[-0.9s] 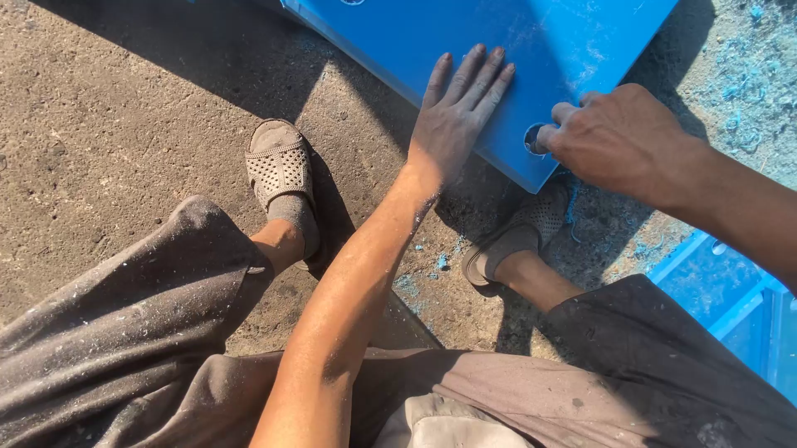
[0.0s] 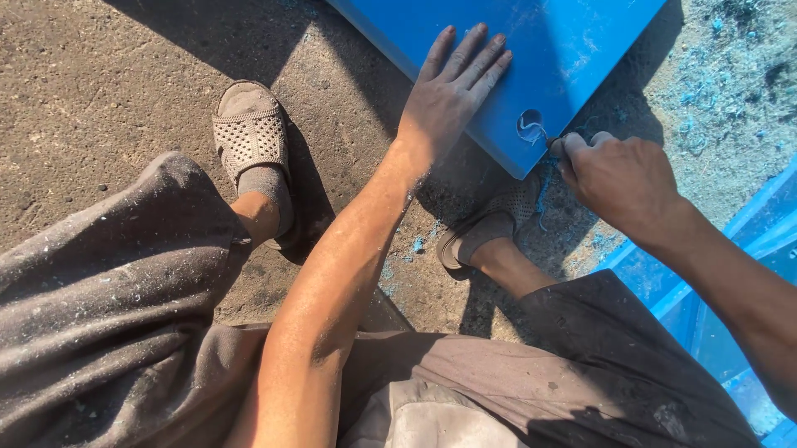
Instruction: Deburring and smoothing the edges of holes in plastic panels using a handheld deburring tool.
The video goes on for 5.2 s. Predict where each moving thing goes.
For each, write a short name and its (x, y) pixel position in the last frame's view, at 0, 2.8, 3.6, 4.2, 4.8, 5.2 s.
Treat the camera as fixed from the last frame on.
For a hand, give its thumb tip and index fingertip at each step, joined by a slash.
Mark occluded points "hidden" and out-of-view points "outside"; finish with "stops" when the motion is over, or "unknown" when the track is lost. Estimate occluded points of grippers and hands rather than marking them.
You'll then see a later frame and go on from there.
handheld deburring tool: (560, 151) (639, 173) outside (337, 57) (397, 11) (595, 232)
blue plastic panel with corner holes: (517, 50) outside outside outside outside outside
left hand: (474, 89)/(509, 50) (433, 72)/(416, 51) (303, 3)/(337, 49) (302, 1)/(334, 24) (286, 14)/(307, 19) (415, 25)/outside
right hand: (565, 157)/(582, 153) (660, 189)/(657, 151) (370, 4)/outside (349, 76)/(342, 58) (390, 24)/outside (591, 247)/(614, 208)

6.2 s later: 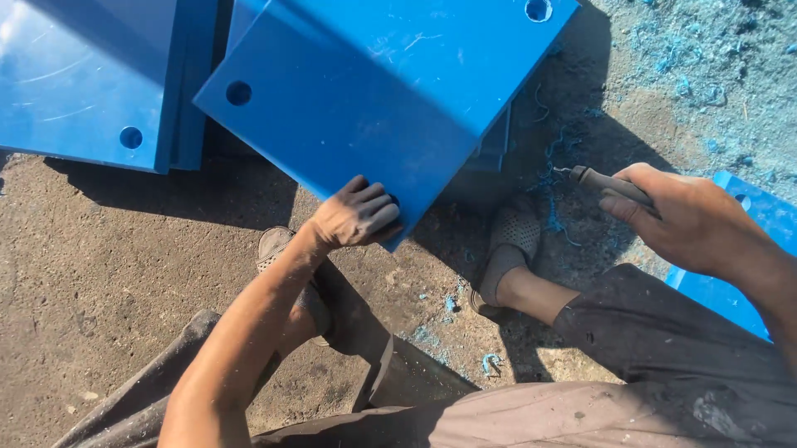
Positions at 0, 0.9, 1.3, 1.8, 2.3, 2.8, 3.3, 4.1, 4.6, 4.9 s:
handheld deburring tool: (613, 188) (496, 42) (513, 40) (478, 82) (510, 44) (669, 163) (741, 168) (541, 136) (410, 77) (436, 63)
blue plastic panel with corner holes: (386, 87) (324, 62) (322, 78) (311, 97) (306, 97) (312, 69) (338, 61) (295, 80) (296, 96) (295, 107)
left hand: (399, 227)/(387, 214) (421, 124)/(404, 35) (407, 121)/(405, 40) (395, 93)/(390, 42) (416, 137)/(394, 43) (457, 71)/(457, 41) (519, 105)/(519, 77) (278, 207)/(260, 172) (343, 118)/(341, 72) (335, 116)/(334, 70)
right hand: (610, 209)/(621, 196) (501, 51)/(506, 35) (517, 45)/(515, 32) (495, 93)/(487, 78) (529, 53)/(521, 50) (665, 168)/(665, 149) (738, 190)/(738, 153) (535, 159)/(545, 130) (417, 84)/(423, 71) (437, 67)/(435, 59)

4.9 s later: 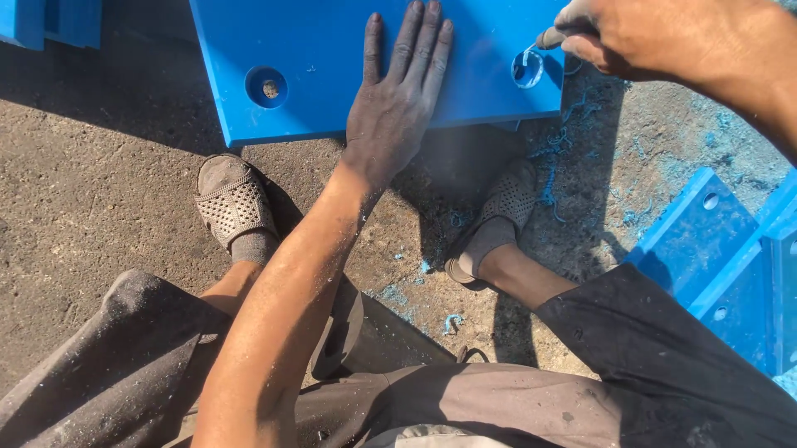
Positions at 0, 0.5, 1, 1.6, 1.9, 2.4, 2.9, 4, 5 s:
handheld deburring tool: (557, 36) (528, 93) (579, 90) (636, 86) (586, 130) (484, 171) (236, 184) (452, 274) (545, 110)
blue plastic panel with corner holes: (367, 60) (334, 80) (340, 101) (436, 25) outside outside outside outside outside
left hand: (416, 81)/(439, 21) (413, 70)/(434, 19) (415, 98)/(439, 43) (277, 113)/(195, 57) (288, 119)/(263, 122) (142, 166)/(120, 178) (39, 130)/(25, 175) (129, 124)/(45, 144) (402, 31)/outside
right hand: (559, 44)/(552, 29) (547, 124)/(538, 92) unknown

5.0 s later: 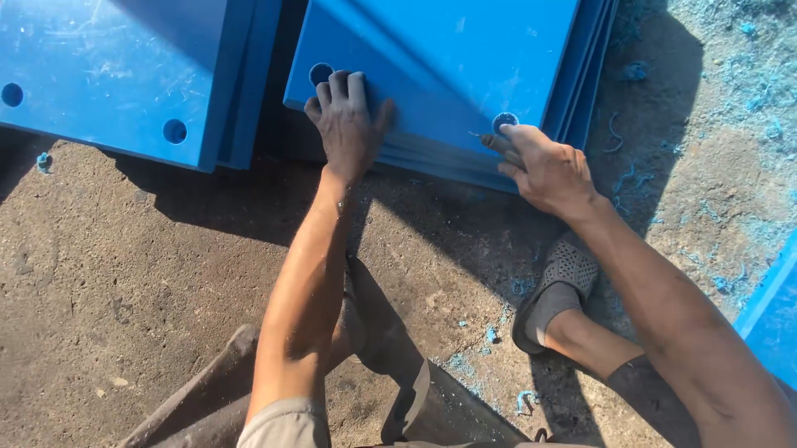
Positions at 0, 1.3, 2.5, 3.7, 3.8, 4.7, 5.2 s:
handheld deburring tool: (502, 147) (525, 171) (548, 202) (387, 182) (383, 192) (489, 187) (615, 155)
blue plastic panel with corner holes: (442, 56) (426, 157) hidden (424, 150) (417, 144) (413, 165) (432, 137)
left hand: (395, 105)/(365, 81) (434, 187)/(457, 131) unknown
right hand: (500, 164)/(510, 125) (538, 180)/(540, 163) (552, 216)/(563, 193) (397, 182)/(400, 171) (397, 191)/(394, 183) (483, 198)/(489, 191) (625, 158)/(622, 144)

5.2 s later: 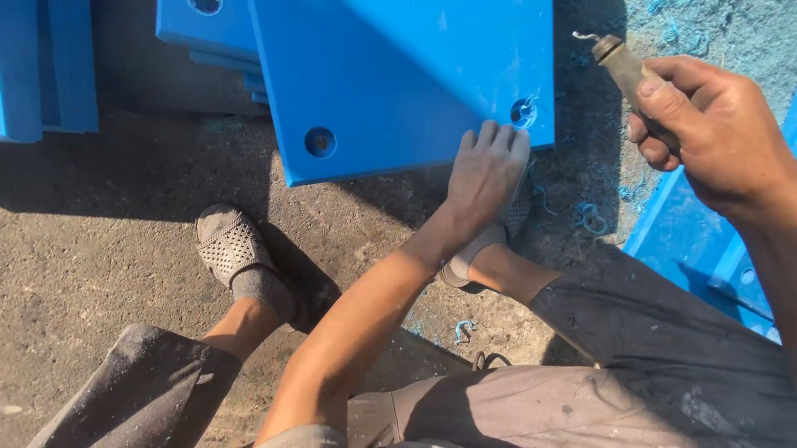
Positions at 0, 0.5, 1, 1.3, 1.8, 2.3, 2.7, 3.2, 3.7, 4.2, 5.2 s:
handheld deburring tool: (631, 81) (709, 60) (635, 95) (634, 99) (604, 126) (544, 101) (517, 68) (490, 121) (548, 138) (628, 176) (497, 36)
blue plastic panel with corner holes: (405, 75) (396, 55) (416, 46) (413, 59) (394, 51) (375, 64) (399, 77) (413, 79) (430, 81) (378, 67) (353, 91)
left hand: (510, 159)/(518, 136) (571, 132)/(603, 93) (541, 156)/(543, 119) (511, 183)/(518, 158) (289, 149)/(252, 110) (341, 123)/(331, 34) (401, 84)/(434, 26) unknown
right hand: (649, 83)/(635, 67) (719, 82)/(694, 59) (650, 101)/(634, 84) (657, 106)/(636, 86) (602, 138)/(605, 118) (543, 117)/(542, 86) (522, 84)/(516, 61) (509, 142)/(498, 118) (562, 147)/(574, 135) (621, 191)/(622, 165) (516, 37)/(499, 33)

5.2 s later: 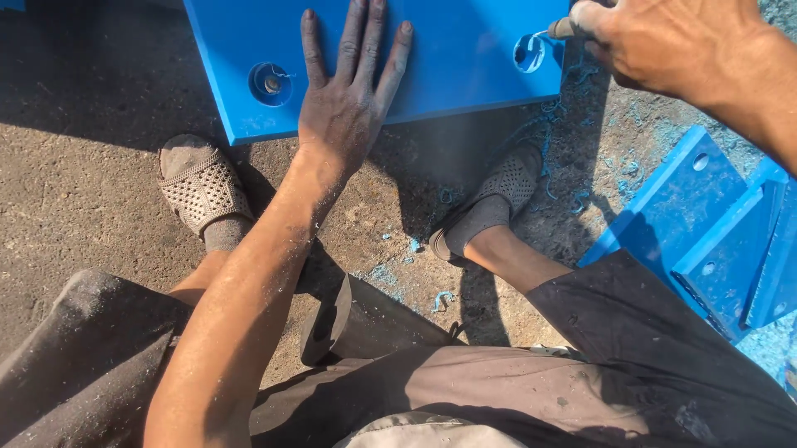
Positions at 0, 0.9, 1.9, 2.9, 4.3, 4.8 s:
handheld deburring tool: (568, 27) hidden (583, 128) (167, 178) (528, 148) (604, 119)
blue plastic panel with corner holes: (386, 60) (349, 71) (430, 17) outside outside outside
left hand: (370, 82)/(400, 36) (358, 84)/(380, 34) (284, 124)/(283, 151) outside (72, 182)/outside (249, 49)/outside

